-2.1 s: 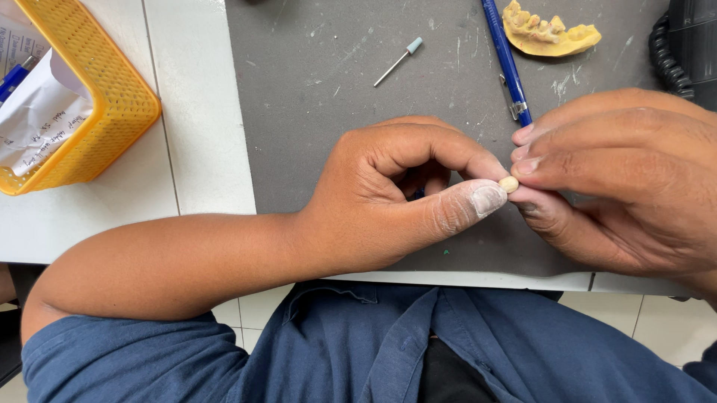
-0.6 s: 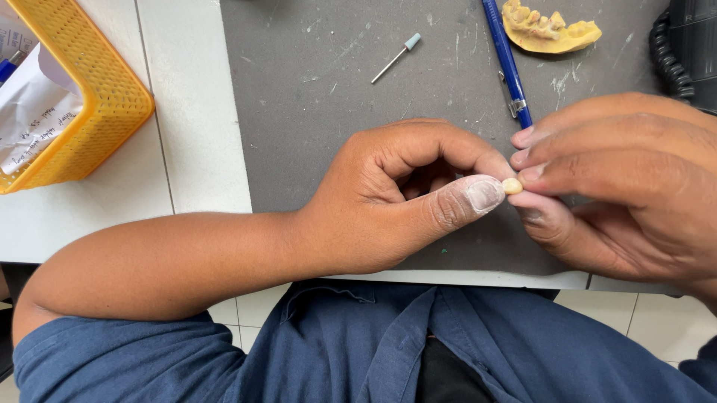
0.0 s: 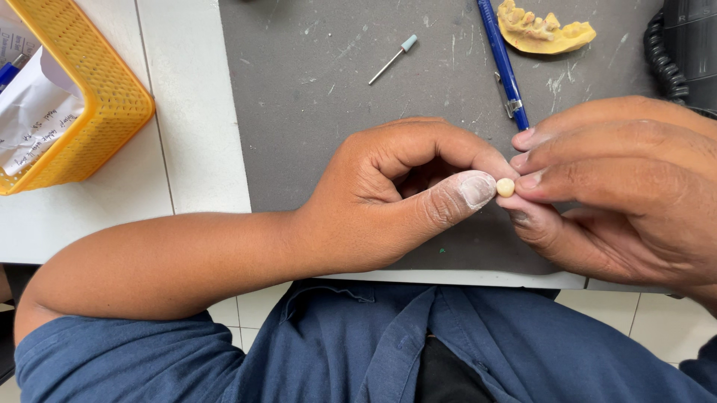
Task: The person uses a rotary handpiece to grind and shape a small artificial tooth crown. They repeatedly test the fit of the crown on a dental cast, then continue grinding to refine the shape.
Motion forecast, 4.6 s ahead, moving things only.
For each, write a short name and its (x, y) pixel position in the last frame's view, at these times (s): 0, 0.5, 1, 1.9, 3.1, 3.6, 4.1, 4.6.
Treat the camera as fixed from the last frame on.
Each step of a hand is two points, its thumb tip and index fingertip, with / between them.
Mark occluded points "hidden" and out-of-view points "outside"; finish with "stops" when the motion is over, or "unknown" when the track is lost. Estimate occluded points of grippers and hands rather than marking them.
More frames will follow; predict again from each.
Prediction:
small ivory tooth crown: (505, 187) (505, 186) (507, 191) hidden (522, 144) (502, 152) (481, 159) (492, 179)
yellow partial dental cast: (542, 34) (542, 34) (542, 34) (547, 53) (470, 164) (465, 166) (468, 172) (490, 200)
left hand: (476, 192)/(492, 189) (478, 199)/(486, 190) (483, 210)/(474, 205) (505, 63)/(482, 39) (456, 144)/(467, 102) (456, 184)/(467, 121) (447, 193)/(446, 134) (448, 214)/(435, 160)
right hand: (497, 212)/(525, 190) (499, 208)/(523, 176) (505, 215)/(523, 169) outside (518, 147)/(534, 125) (489, 166)/(503, 135) (494, 185)/(505, 152) (484, 218)/(544, 156)

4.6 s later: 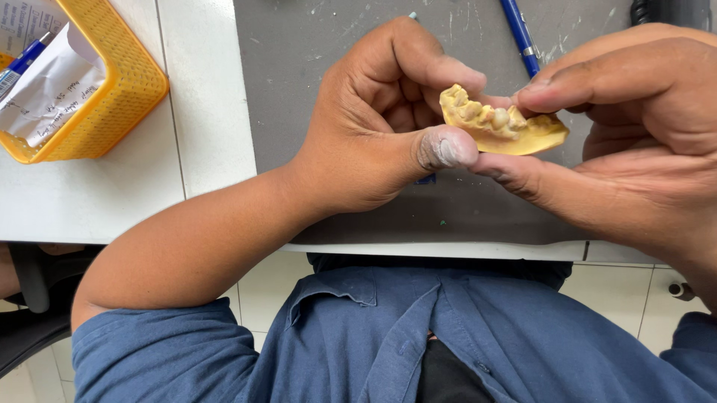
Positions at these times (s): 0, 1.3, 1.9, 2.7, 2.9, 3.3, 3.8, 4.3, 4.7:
small ivory tooth crown: (501, 116) (509, 138) (502, 141) (475, 136) (469, 135) (462, 160) (465, 164) (482, 108) (481, 101)
yellow partial dental cast: (501, 128) (519, 148) (510, 145) (493, 138) (463, 142) (456, 163) (458, 165) (475, 117) (489, 111)
left hand: (463, 147)/(447, 103) (480, 142)/(491, 95) (474, 147)/(496, 92) (475, 131)/(502, 80) (454, 128)/(505, 68) (450, 142)/(497, 123) (453, 137)/(502, 119) (446, 126)/(447, 78) (454, 146)/(436, 99)
right hand: (496, 165)/(547, 90) (471, 173)/(511, 126) (502, 189)/(564, 160) (484, 179)/(520, 133) (480, 183)/(491, 145) (474, 209)/(462, 178) (481, 205)/(475, 179) (504, 167)/(521, 104) (531, 123)/(532, 60)

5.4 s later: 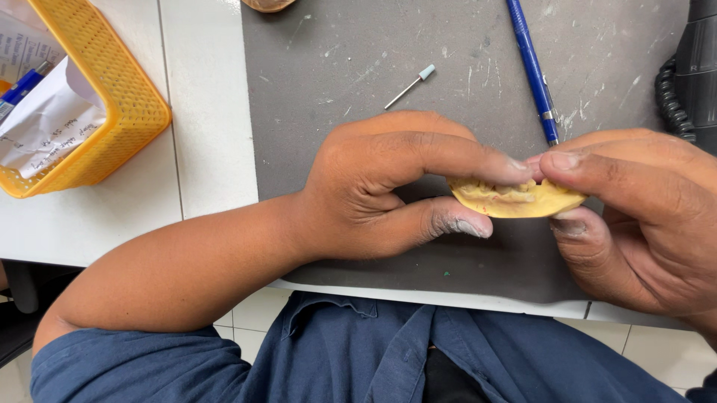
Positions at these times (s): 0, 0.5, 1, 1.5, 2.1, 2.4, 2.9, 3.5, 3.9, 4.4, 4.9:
small ivory tooth crown: (503, 188) (505, 189) (504, 192) (498, 200) (487, 190) (489, 189) (498, 183) (490, 176) (486, 187) (490, 191) (488, 196)
yellow partial dental cast: (515, 198) (515, 200) (514, 197) (503, 193) (499, 190) (501, 191) (508, 194) (499, 186) (497, 192) (501, 193) (493, 189)
left hand: (484, 237)/(503, 173) (483, 236)/(476, 182) (484, 224)/(480, 172) (475, 209)/(478, 169) (482, 207)/(483, 170) (484, 208)/(482, 173) (475, 207)/(480, 177) (473, 200)/(481, 168) (475, 209)/(467, 186) (477, 207)/(474, 184) (476, 210)/(478, 169)
right hand: (553, 213)/(561, 157) (551, 213)/(557, 159) (549, 215)/(553, 162) (541, 209)/(543, 174) (538, 210)/(543, 170) (539, 215)/(547, 169) (552, 212)/(558, 158) (539, 207)/(548, 155) (530, 215)/(544, 174) (524, 223)/(541, 181) (524, 236)/(535, 205)

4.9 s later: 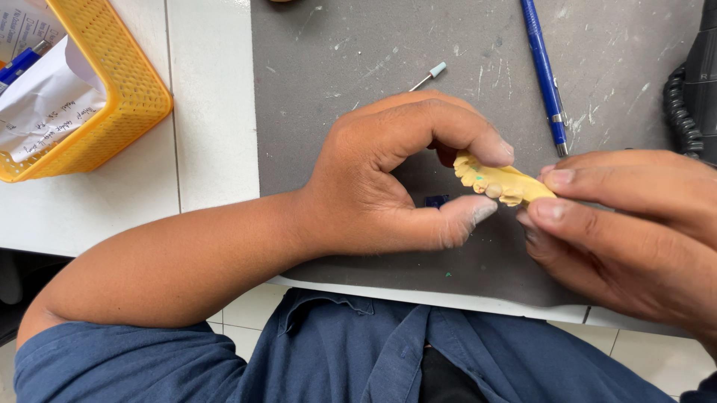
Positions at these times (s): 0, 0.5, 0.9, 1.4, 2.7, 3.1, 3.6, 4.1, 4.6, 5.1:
small ivory tooth crown: (493, 191) (494, 201) (502, 201) (502, 197) (509, 174) (516, 187) (514, 190) (516, 192) (516, 196) (515, 198)
yellow partial dental cast: (501, 184) (506, 194) (509, 192) (503, 196) (515, 110) stops
left hand: (481, 205)/(486, 163) (480, 210)/(484, 171) (486, 214)/(494, 160) (486, 216)/(489, 162) (496, 185)/(503, 160) (500, 193)/(505, 168) (498, 194)/(508, 170) (502, 195)/(504, 172) (498, 200)/(496, 185) (496, 209)/(504, 186)
right hand: (525, 232)/(541, 201) (526, 253)/(524, 229) (523, 237)/(543, 212) (525, 234)/(550, 201) (516, 198)/(534, 162) (510, 208)/(537, 177) (507, 218)/(532, 190) (506, 221)/(529, 196) (504, 221)/(532, 192) (505, 219)/(535, 193)

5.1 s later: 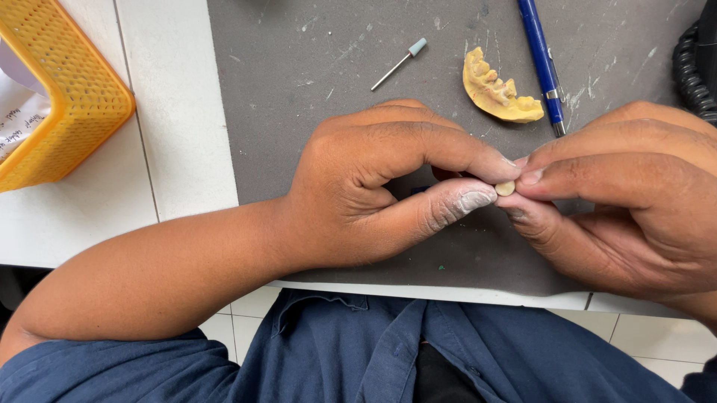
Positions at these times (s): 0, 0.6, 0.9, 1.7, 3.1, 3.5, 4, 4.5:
small ivory tooth crown: (505, 188) (495, 192) (491, 186) (501, 185) (506, 196) (507, 194) stops
left hand: (483, 203)/(491, 178) (477, 207)/(475, 185) (472, 202)/(473, 181) (478, 196)/(486, 170) (486, 214)/(479, 190) (484, 205)/(493, 183) (482, 201)/(493, 180) (482, 207)/(482, 187)
right hand: (496, 210)/(527, 181) (494, 207)/(514, 178) (490, 209)/(512, 174) (496, 211)/(522, 177) (505, 218)/(526, 183) (501, 214)/(529, 183) (499, 211)/(531, 181) (499, 211)/(529, 177)

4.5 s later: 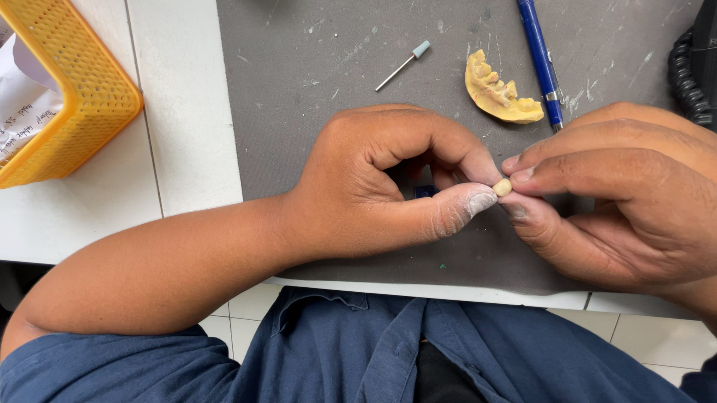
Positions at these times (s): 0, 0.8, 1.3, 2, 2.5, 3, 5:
yellow partial dental cast: (496, 95) (496, 95) (496, 95) (496, 95) (496, 95) (496, 95) (446, 121)
left hand: (480, 203)/(480, 184) (484, 207)/(483, 194) (487, 212)/(491, 193) (485, 213)/(484, 200) (482, 212)/(482, 205) (480, 197)/(489, 182) (436, 89)/(466, 35)
right hand: (497, 209)/(526, 175) (499, 207)/(527, 170) (506, 211)/(528, 173) (504, 219)/(516, 171) (508, 213)/(523, 190) (497, 204)/(519, 166) unknown

